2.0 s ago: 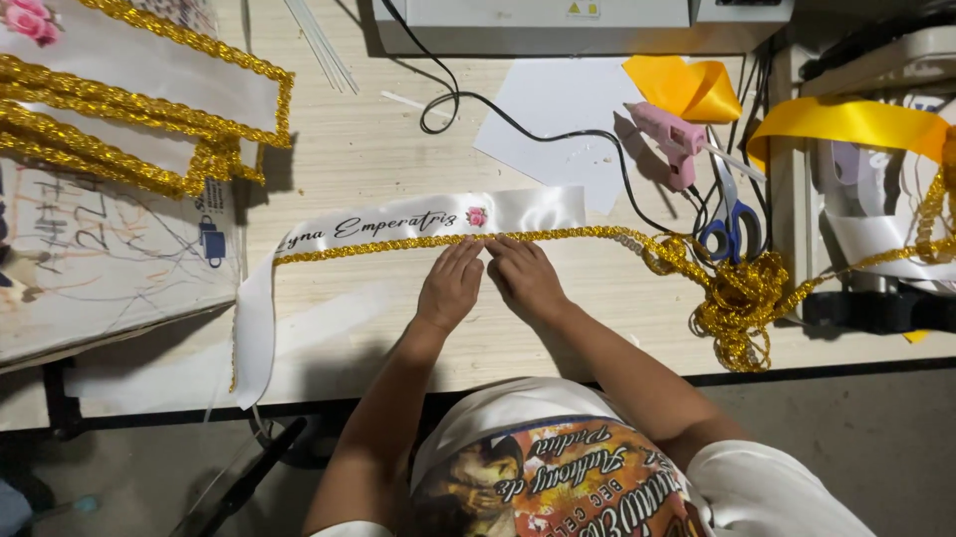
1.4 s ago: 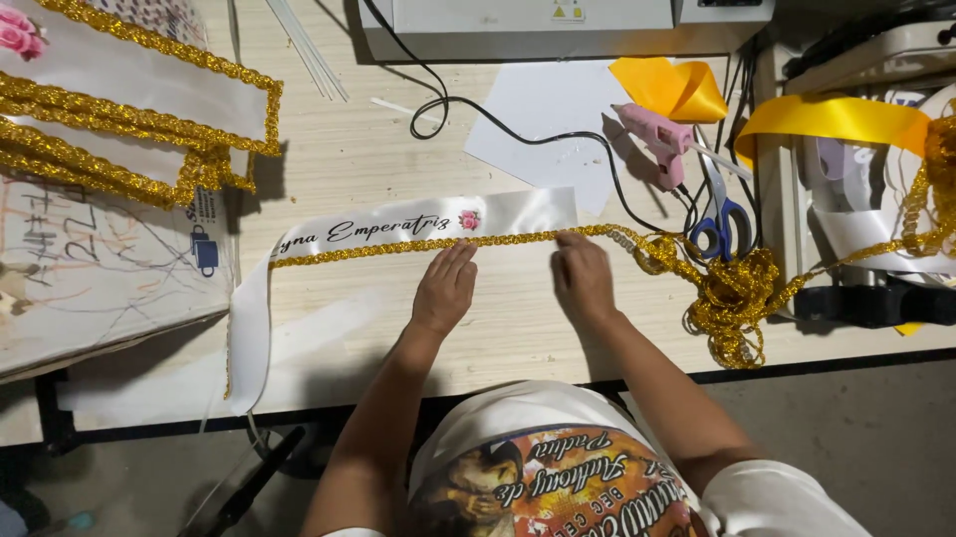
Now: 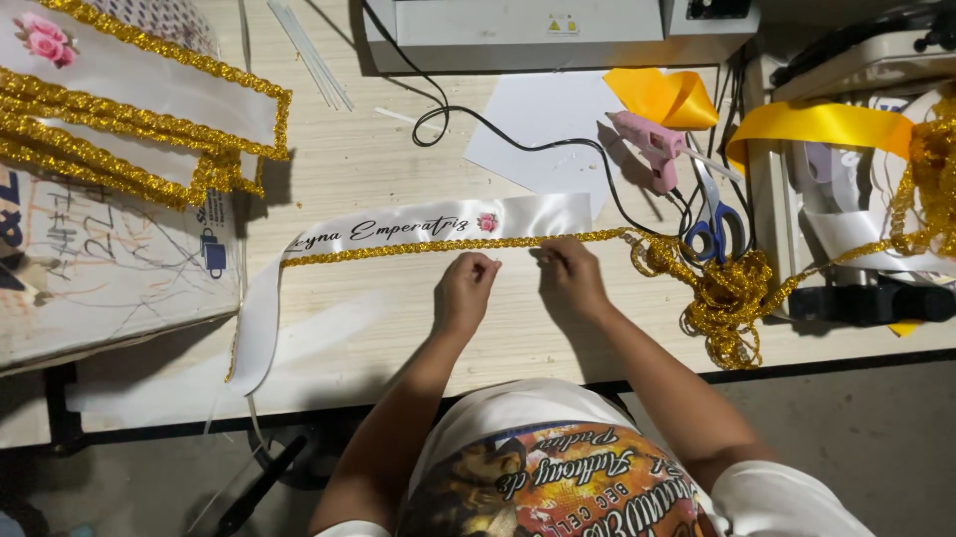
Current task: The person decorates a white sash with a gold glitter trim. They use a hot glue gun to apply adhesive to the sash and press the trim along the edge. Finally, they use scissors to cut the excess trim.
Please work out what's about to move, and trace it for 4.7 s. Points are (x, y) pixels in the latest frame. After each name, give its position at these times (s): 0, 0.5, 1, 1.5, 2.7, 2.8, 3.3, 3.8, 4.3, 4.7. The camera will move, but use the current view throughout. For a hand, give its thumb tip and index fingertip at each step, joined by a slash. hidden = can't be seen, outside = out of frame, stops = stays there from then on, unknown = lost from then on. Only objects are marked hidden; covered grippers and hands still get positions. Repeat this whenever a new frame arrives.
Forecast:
white satin sash with lettering: (400, 228) (400, 228) (400, 228) (406, 226) (437, 222) stops
gold glitter trim: (660, 255) (661, 256) (669, 272) (686, 286) (724, 298) (722, 294) (727, 289) stops
left hand: (500, 264)/(488, 268) (511, 264)/(515, 265) (543, 276)/(545, 281) (553, 236)/(555, 243) (545, 230)/(546, 243) (541, 231)/(541, 244) (548, 232)/(547, 241) (521, 236)/(527, 241) (513, 221)/(511, 223) (520, 225)/(509, 223)
right hand: (554, 256)/(543, 249) (585, 265)/(582, 261) (598, 236)/(593, 227) (606, 253)/(610, 235) (615, 238)/(613, 243) (613, 239)/(612, 243) (624, 235)/(621, 241) (636, 233)/(634, 240) (630, 236)/(629, 244) (629, 241)/(629, 250)

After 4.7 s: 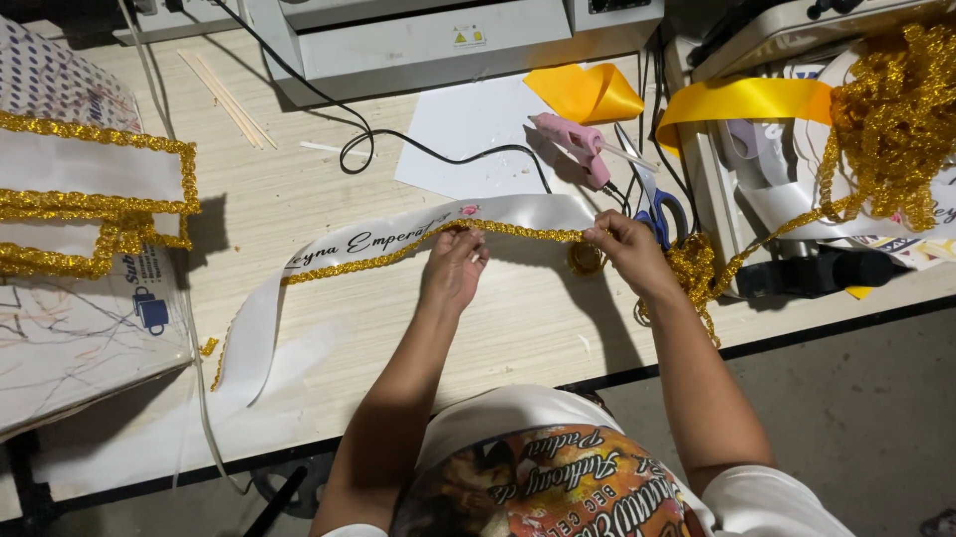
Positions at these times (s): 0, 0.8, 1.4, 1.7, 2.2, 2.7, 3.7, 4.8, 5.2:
white satin sash with lettering: (394, 236) (395, 231) (408, 233) (408, 234) (407, 231) (397, 219) (398, 214) (434, 220) (418, 221)
gold glitter trim: (687, 265) (688, 269) (664, 277) (664, 278) (666, 277) (684, 272) (678, 273) (639, 268) (665, 275)
blue-handled scissors: (653, 194) (653, 194) (653, 194) (653, 194) (653, 194) (653, 194) (653, 194) (658, 193) (729, 200)
left hand: (477, 231)/(467, 230) (459, 235)/(465, 241) (481, 245)/(489, 245) (483, 246)/(492, 249) (472, 241)/(483, 244) (420, 220)/(437, 222) (421, 225)/(424, 221) (525, 207)/(527, 204) (500, 195)/(501, 187)
right hand: (585, 232)/(587, 240) (586, 238)/(590, 238) (492, 251)/(497, 239) (495, 244)/(501, 237) (522, 225)/(523, 230) (594, 231)/(599, 238) (533, 231)/(532, 203) (652, 226)/(671, 216) (691, 226)/(713, 212)

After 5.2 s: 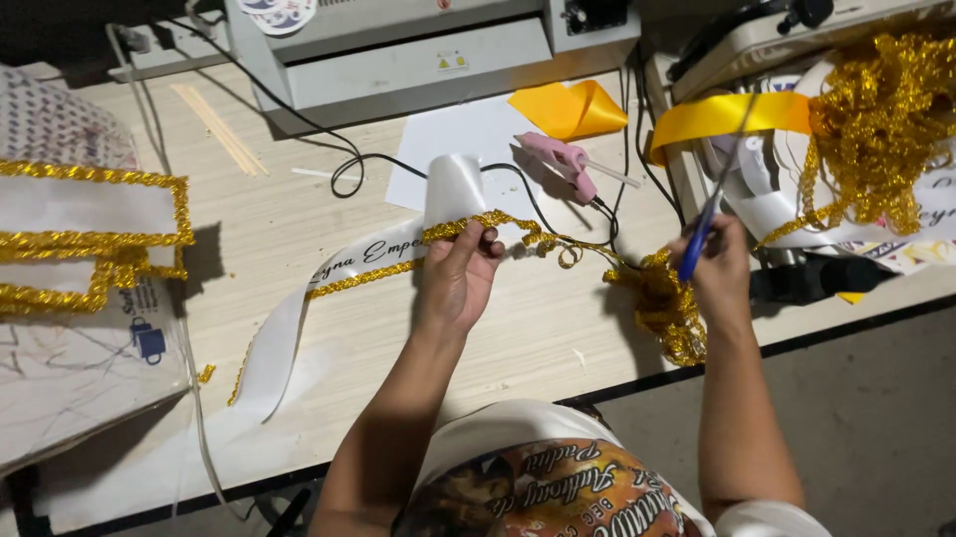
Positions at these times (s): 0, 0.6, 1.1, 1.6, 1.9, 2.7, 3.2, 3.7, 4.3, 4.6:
white satin sash with lettering: (400, 248) (368, 265) (360, 271) (361, 269) (361, 266) (361, 268) (367, 266) (376, 257) stops
gold glitter trim: (650, 291) (618, 325) (602, 331) (605, 330) (610, 325) (609, 326) (617, 324) stops
blue-handled scissors: (707, 216) (485, 328) (466, 329) (461, 332) (458, 330) (447, 341) (445, 338) (647, 216) (646, 209) (623, 207)
left hand: (474, 223)/(476, 215) (445, 233)/(443, 211) (450, 243)/(465, 228) (460, 247)/(465, 232) (465, 244)/(467, 232) (471, 252)/(474, 238) (473, 246)/(476, 235) (485, 246)/(480, 237) (450, 244)/(459, 249) (468, 248)/(482, 249)
right hand: (671, 242)/(692, 228) (533, 384)/(490, 336) (530, 380)/(485, 329) (525, 380)/(484, 320) (527, 374)/(490, 328) (527, 375)/(490, 327) (523, 367)/(485, 315) (641, 241)/(664, 213) (658, 234)/(670, 212) (631, 228)/(649, 212)

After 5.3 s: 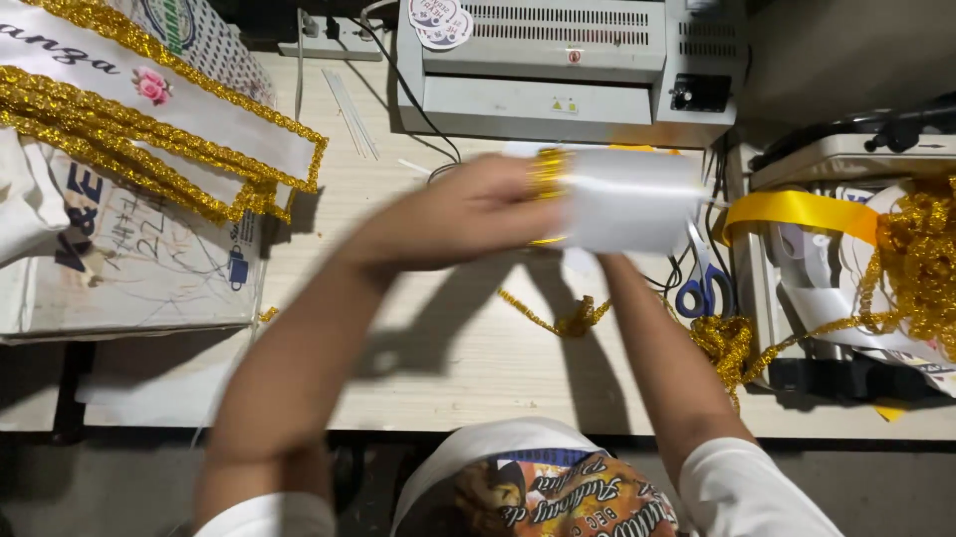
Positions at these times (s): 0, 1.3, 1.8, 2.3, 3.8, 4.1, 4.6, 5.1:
white satin sash with lettering: (620, 201) (545, 283) (546, 276) (544, 270) (543, 271) (549, 271) (542, 270) (528, 252)
gold glitter trim: (717, 346) (717, 346) (703, 325) (694, 332) (599, 321) stops
pink hot glue gun: (655, 186) (655, 186) (655, 186) (655, 186) (648, 167) (643, 156) (599, 152) (636, 77)
left hand: (555, 218)/(569, 225) (342, 260)/(336, 262) (350, 226)/(343, 226) (566, 364)/(577, 318) (406, 301)/(407, 293) (408, 303)/(408, 296) (408, 301)/(408, 295) (418, 304)/(419, 294)
right hand: (589, 181)/(586, 172) (679, 319)/(689, 306) (609, 327)/(616, 311) (592, 362)/(585, 351) (651, 206)/(666, 214) (644, 204)/(672, 196) (633, 181)/(637, 172) (645, 119)/(654, 96)

